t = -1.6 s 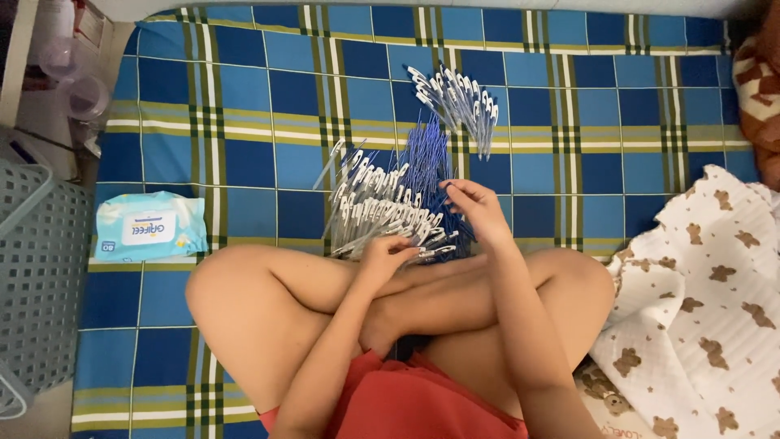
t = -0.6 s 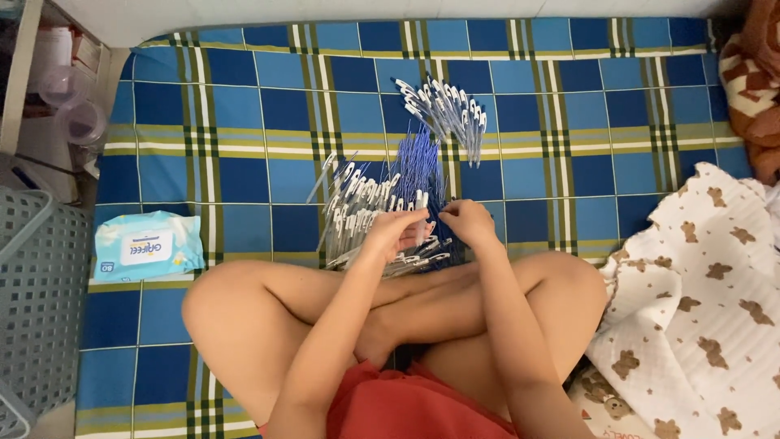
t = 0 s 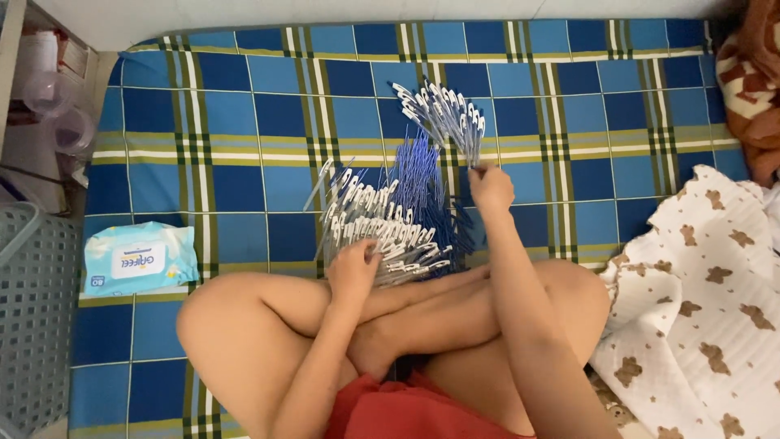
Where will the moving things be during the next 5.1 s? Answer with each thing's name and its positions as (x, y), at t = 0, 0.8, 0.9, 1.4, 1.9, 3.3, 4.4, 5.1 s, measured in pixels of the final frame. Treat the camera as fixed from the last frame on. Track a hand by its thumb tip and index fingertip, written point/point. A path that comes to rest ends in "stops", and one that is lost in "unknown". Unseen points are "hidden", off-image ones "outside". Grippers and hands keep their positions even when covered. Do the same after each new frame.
bunch of clear pens with white clips: (475, 140) (475, 137) (475, 137) (470, 147) (377, 225) (404, 253) (413, 240) (377, 247)
dark blue pen caps: hidden hidden hidden hidden hidden (421, 207) (462, 175) hidden
left hand: (378, 254)/(375, 245) (385, 243)/(379, 236) (383, 243)/(378, 235) (379, 236)/(379, 227) (385, 229)/(386, 233) (416, 268)/(413, 271) (423, 230)/(421, 234) (373, 257)/(365, 254)
right hand: (470, 171)/(474, 173) (478, 156)/(482, 158) (477, 155)/(480, 157) (471, 172)/(471, 172) (382, 252)/(385, 247) (420, 195)/(417, 198) (453, 177)/(457, 174) (482, 148)/(485, 149)

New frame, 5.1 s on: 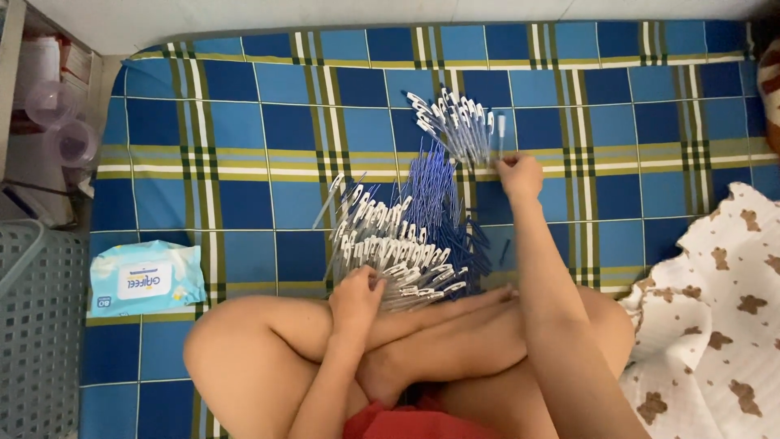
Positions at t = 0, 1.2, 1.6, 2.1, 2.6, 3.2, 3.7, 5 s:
bunch of clear pens with white clips: (496, 140) (385, 249) (393, 250) (400, 257) (411, 264) (413, 269) (420, 266) (413, 259)
dark blue pen caps: hidden hidden hidden hidden (428, 232) (452, 211) (494, 201) (469, 203)
left hand: (383, 283)/(375, 278) (386, 245)/(384, 238) (394, 254)/(395, 252) (403, 263)/(403, 261) (412, 268)/(412, 265) (412, 271)/(413, 268) (422, 272)/(423, 269) (413, 267)/(416, 261)
right hand: (501, 163)/(504, 163) (389, 270)/(392, 274) (387, 268)/(390, 276) (396, 290)/(403, 292) (422, 228)/(419, 225) (462, 196)/(449, 198) (512, 189)/(498, 184) (469, 192)/(459, 197)

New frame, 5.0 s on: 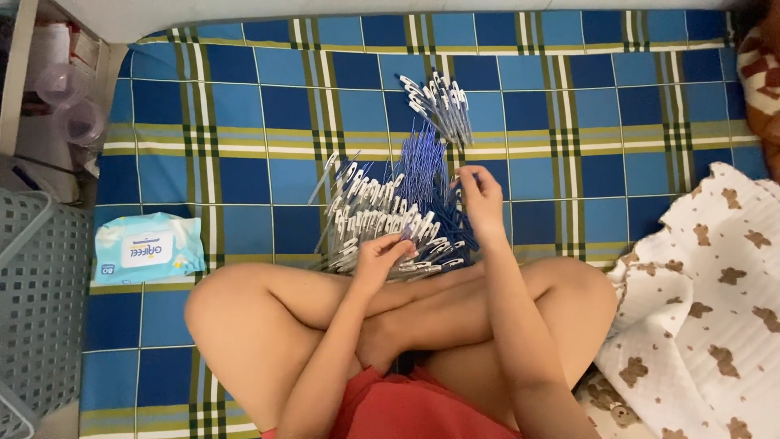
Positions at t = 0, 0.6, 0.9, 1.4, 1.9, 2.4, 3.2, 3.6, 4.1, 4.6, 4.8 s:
bunch of clear pens with white clips: (411, 232) (417, 216) (424, 220) (390, 234) hidden hidden hidden hidden hidden hidden hidden
bunch of clear pens with white clips: hidden hidden hidden (465, 116) (467, 115) (481, 133) (377, 224) (388, 224) (401, 232) (412, 239) (416, 238)
dark blue pen caps: (464, 179) (451, 188) (451, 188) hidden hidden hidden hidden hidden hidden hidden hidden
dark blue pen caps: hidden hidden hidden hidden hidden hidden hidden hidden (418, 207) (429, 198) (444, 192)
left hand: (412, 242)/(414, 237) (419, 209)/(425, 211) (424, 212)/(431, 212) (399, 245)/(396, 235) (390, 237)/(382, 232) (394, 236)/(395, 224) (379, 225)/(381, 222) (396, 231)/(395, 229) (412, 242)/(411, 238) (417, 252)/(417, 248) (417, 251)/(415, 247)
right hand: (463, 169)/(454, 174) (449, 185)/(443, 184) (449, 185)/(443, 184) (442, 192)/(445, 187) (464, 135)/(480, 133) (484, 147)/(487, 157) (386, 243)/(388, 257) (385, 249)/(393, 255) (416, 205)/(409, 200) (431, 189)/(427, 187) (448, 179)/(439, 176)

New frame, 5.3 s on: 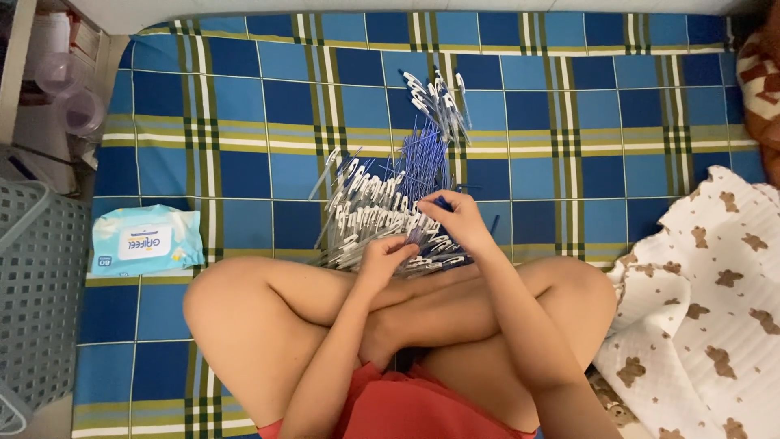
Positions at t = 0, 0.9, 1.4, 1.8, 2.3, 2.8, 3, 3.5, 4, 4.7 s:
bunch of clear pens with white clips: (414, 233) (417, 240) (418, 209) (419, 214) (384, 236) (380, 240) hidden hidden hidden hidden
handful of blue-tipped pens: hidden (442, 106) (442, 106) (442, 106) (442, 106) (442, 106) (441, 92) (473, 94) (506, 146) (514, 165)
small bunch of blue-tipped pens: hidden hidden hidden hidden hidden hidden hidden (458, 74) (470, 87) (471, 87)
dark blue pen caps: (436, 202) (484, 180) (480, 176) (473, 180) (457, 202) hidden hidden hidden hidden hidden
left hand: (416, 247)/(416, 243) (420, 251)/(414, 244) (423, 204)/(425, 208) (426, 211)/(429, 214) (393, 246)/(389, 246) (387, 251)/(379, 248) (390, 246)/(382, 246) (390, 249)/(380, 243) (392, 250)/(373, 237) (404, 235)/(386, 207)
right hand: (421, 205)/(419, 203) (468, 170)/(465, 178) (466, 167)/(464, 171) (459, 172)/(455, 175) (449, 214)/(460, 214) (453, 114)/(488, 102) (423, 108)/(472, 79) (475, 107)/(488, 103) (506, 157)/(515, 157) (483, 105)/(487, 106)

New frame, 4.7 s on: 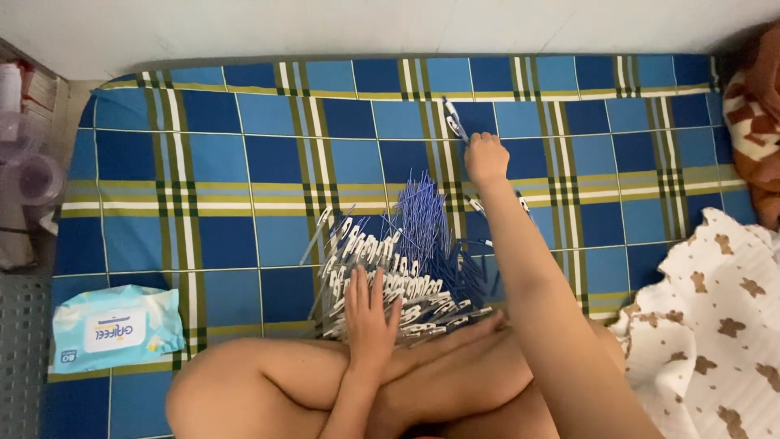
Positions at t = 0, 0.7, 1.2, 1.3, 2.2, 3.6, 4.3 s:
handful of blue-tipped pens: (519, 207) (519, 207) (519, 207) (519, 207) (519, 207) (505, 204) (503, 203)
small bunch of blue-tipped pens: (459, 127) (390, 279) (398, 290) (399, 291) (418, 303) (399, 295) (381, 299)
left hand: (399, 298)/(379, 267) (393, 289)/(384, 276) (404, 298)/(400, 293) (403, 299)/(399, 294) (422, 313)/(415, 303) (408, 304)/(399, 304) (385, 305)/(380, 302)
right hand: (472, 145)/(476, 146) (408, 303)/(406, 298) (404, 313)/(398, 311) (404, 316)/(398, 311) (451, 243)/(443, 242) (503, 247)/(514, 237) (494, 220)/(496, 216)

